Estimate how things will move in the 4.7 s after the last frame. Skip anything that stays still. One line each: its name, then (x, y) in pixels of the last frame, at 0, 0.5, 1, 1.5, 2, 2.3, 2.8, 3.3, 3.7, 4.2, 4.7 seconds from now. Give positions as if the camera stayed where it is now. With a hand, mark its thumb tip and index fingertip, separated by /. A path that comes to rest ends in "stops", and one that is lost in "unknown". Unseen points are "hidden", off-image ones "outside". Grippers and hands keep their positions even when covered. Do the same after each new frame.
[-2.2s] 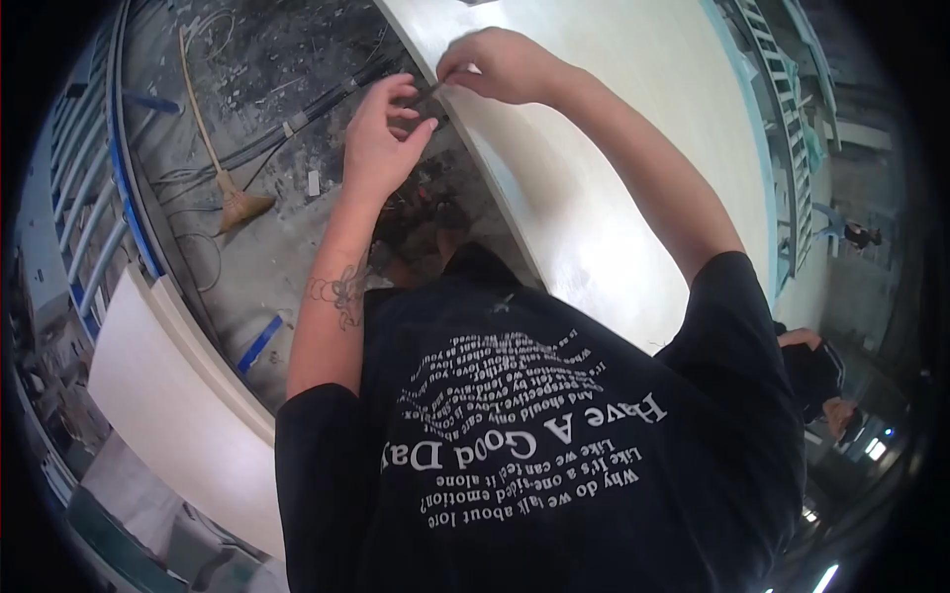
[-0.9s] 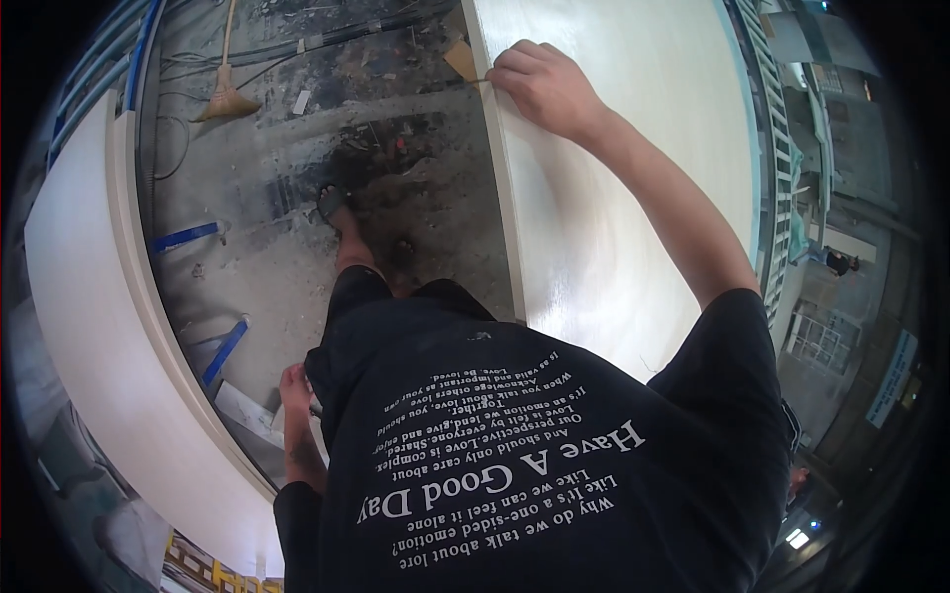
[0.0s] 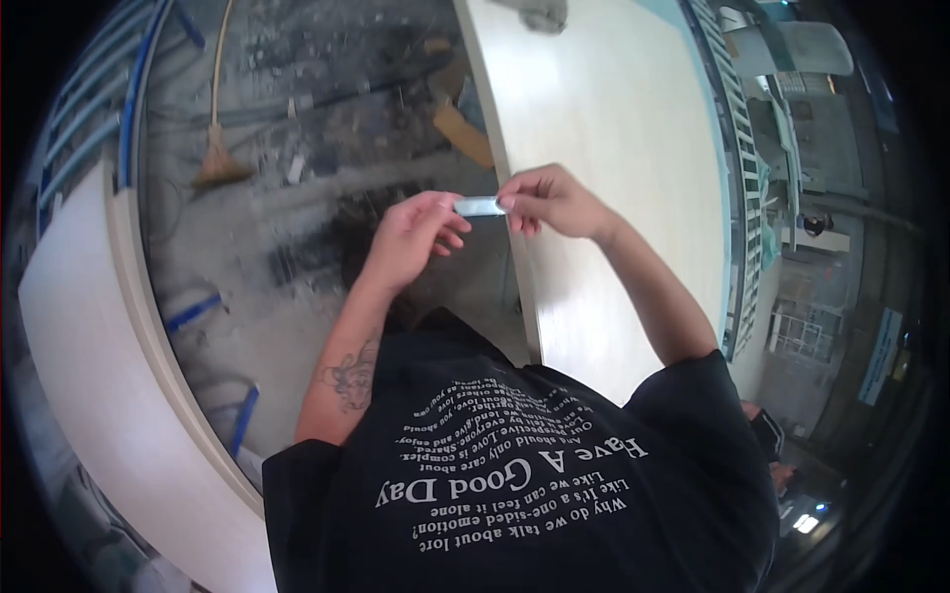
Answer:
thin metal utility blade: (478, 206) (455, 216) (477, 103) (464, 106) (466, 110) (467, 115) (470, 126) (473, 137) (480, 148) (482, 164) (481, 169)
left hand: (445, 202)/(459, 203) (444, 221)/(439, 228) (471, 104)/(463, 108) (468, 104)/(455, 109) (471, 105)/(456, 109) (473, 111)/(458, 116) (475, 125)/(460, 128) (480, 136)/(465, 140) (484, 147)/(468, 152) (486, 161)/(471, 166) (485, 167)/(470, 173)
right hand: (506, 201)/(499, 208) (479, 198)/(471, 214) (496, 104)/(503, 104) (487, 106)/(501, 107) (488, 110)/(504, 111) (490, 115)/(506, 115) (493, 126)/(512, 128) (496, 137)/(514, 139) (499, 150)/(518, 151) (503, 163)/(521, 164) (503, 170)/(519, 167)

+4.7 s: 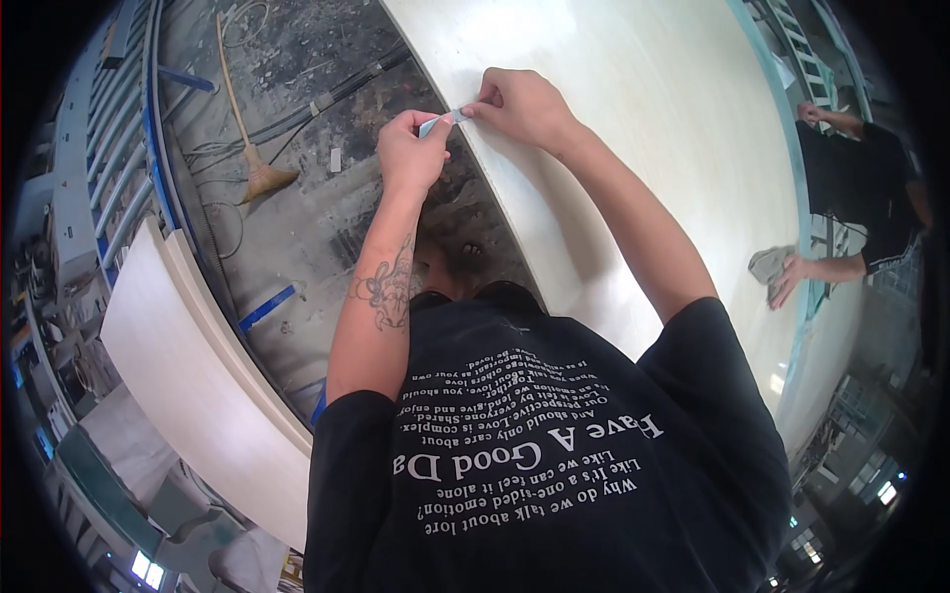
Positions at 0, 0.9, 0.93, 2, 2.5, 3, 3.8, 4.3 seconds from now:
thin metal utility blade: (448, 119) (461, 140) (460, 141) (472, 170) (479, 181) (484, 190) (489, 200) (494, 206)
left hand: (450, 116)/(441, 126) (459, 138)/(449, 147) (459, 139)/(449, 148) (473, 169)/(463, 177) (477, 179)/(468, 187) (481, 188)/(471, 195) (487, 199)/(476, 205) (493, 204)/(480, 209)
right hand: (468, 112)/(492, 104) (480, 136)/(504, 127) (480, 137)/(504, 128) unknown

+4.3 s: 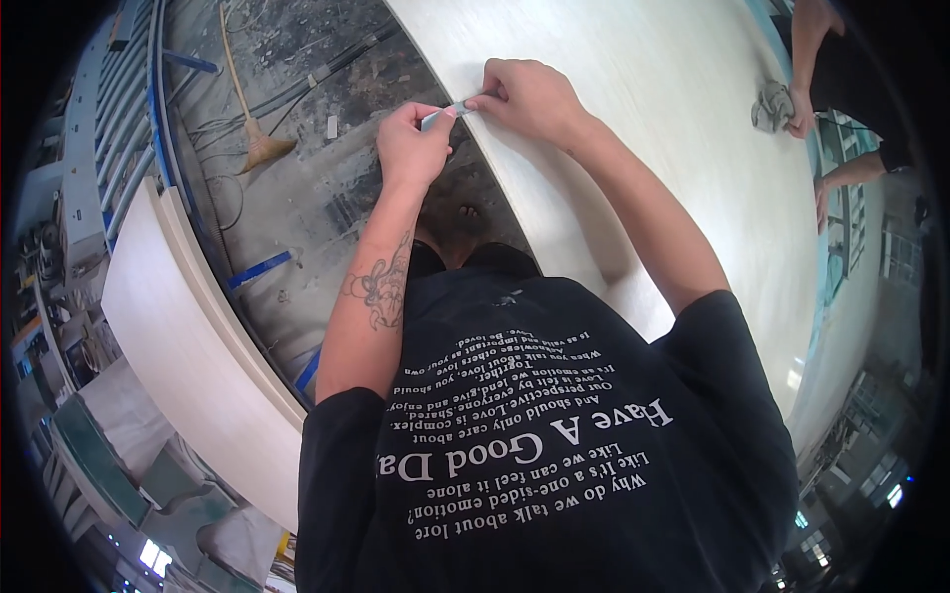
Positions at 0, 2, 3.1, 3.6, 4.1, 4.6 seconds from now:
thin metal utility blade: (453, 111) (466, 135) (488, 166) (491, 171) (498, 181) (500, 190)
left hand: (452, 110)/(442, 120) (464, 133)/(453, 142) (487, 165)/(475, 169) (491, 171)/(477, 176) (495, 183)/(483, 188) (496, 189)/(486, 196)
right hand: (471, 104)/(496, 95) (484, 130)/(510, 119) (508, 165)/(534, 154) (509, 172)/(535, 159) (515, 183)/(541, 169) (519, 190)/(543, 179)

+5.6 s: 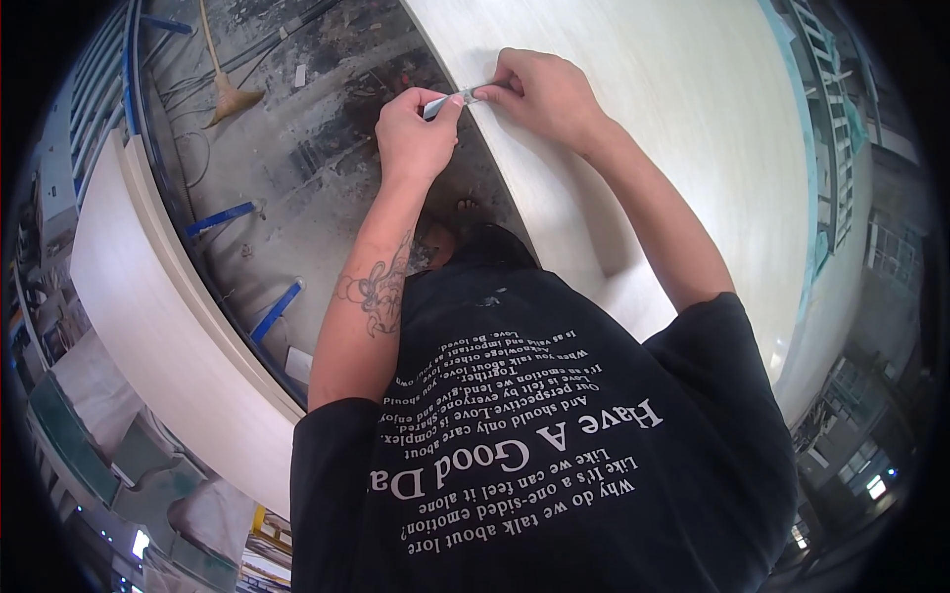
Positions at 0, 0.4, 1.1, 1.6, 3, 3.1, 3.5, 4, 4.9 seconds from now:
thin metal utility blade: (462, 98) (468, 110) (470, 120) (467, 132) (501, 173) (505, 175) (498, 255) (389, 175) (282, 108)
left hand: (459, 99)/(447, 110) (465, 110)/(451, 119) (467, 122)/(455, 130) (463, 134)/(451, 143) (499, 174)/(485, 181) (500, 176)/(488, 184) (476, 261)/(474, 266) (308, 293)/(313, 301) (270, 113)/(268, 120)
right hand: (482, 97)/(508, 87) (487, 108)/(513, 98) (489, 122)/(517, 111) (485, 131)/(510, 120) (522, 174)/(544, 161) (524, 176)/(548, 164) (548, 236)/(559, 236) (416, 224)/(435, 153) (353, 10)/outside

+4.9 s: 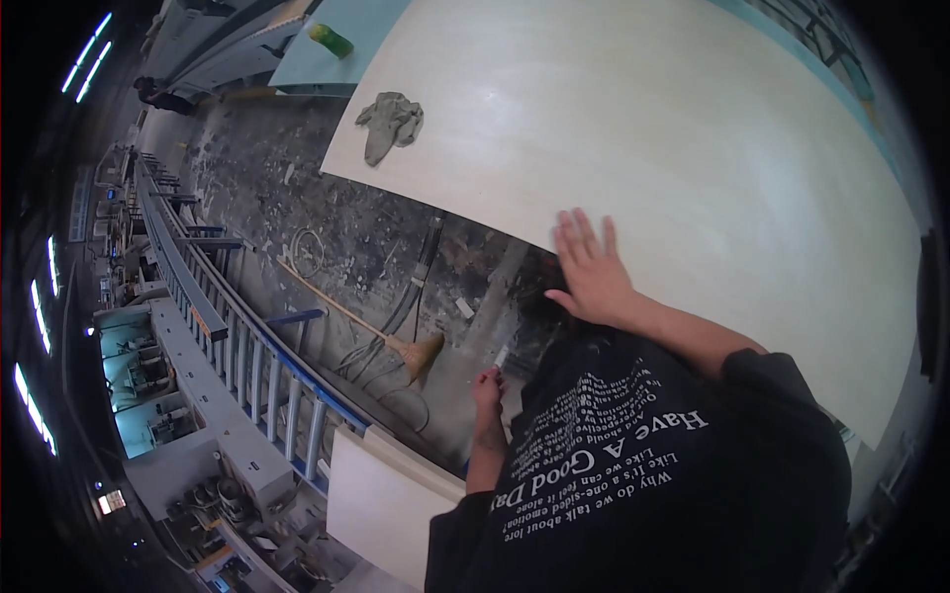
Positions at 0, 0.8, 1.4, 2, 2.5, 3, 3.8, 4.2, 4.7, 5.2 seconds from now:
thin metal utility blade: (500, 357) (471, 287) (447, 232) (623, 330) (793, 414) (775, 457) (674, 566) (671, 564) (664, 570) (596, 587)
crumpled gray rag: (390, 123) (375, 158) (666, 232) (834, 366) (821, 367) (821, 367) (821, 367) hidden hidden hidden
left hand: (494, 366)/(496, 372) (401, 338)/(401, 341) (437, 233)/(429, 239) (615, 320)/(609, 319) (790, 399)/(788, 396) (786, 438)/(784, 435) (689, 559)/(688, 557) (679, 566)/(682, 561) (693, 568)/(694, 561) (677, 591)/outside
right hand: (551, 293)/(562, 229) (381, 188)/(377, 160) (628, 250)/(664, 242) (822, 366)/(841, 372) (780, 418)/(781, 415) (745, 469)/(747, 463) (669, 573)/(671, 569) (662, 564)/(661, 562) (655, 575)/(655, 573) (594, 592)/(592, 591)

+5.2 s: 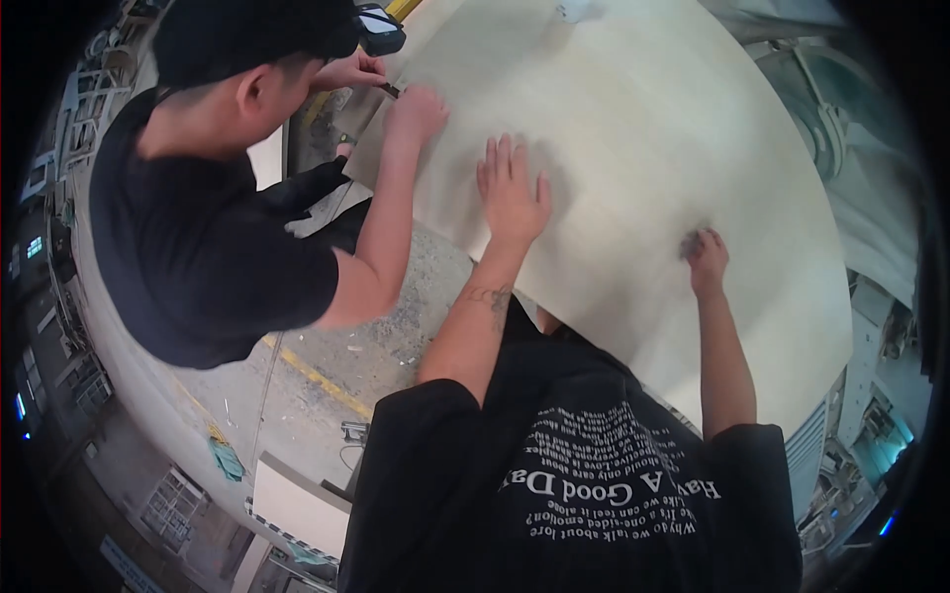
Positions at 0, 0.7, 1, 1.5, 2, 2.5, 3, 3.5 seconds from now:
thin metal utility blade: (692, 246) (688, 267) (687, 265) (687, 265) (687, 266) (686, 267) (667, 223) outside
right hand: (700, 231)/(700, 227) (696, 246)/(695, 248) (695, 245)/(696, 247) (697, 243)/(698, 246) (698, 242)/(699, 244) (697, 242)/(698, 245) (686, 196)/(681, 195) outside

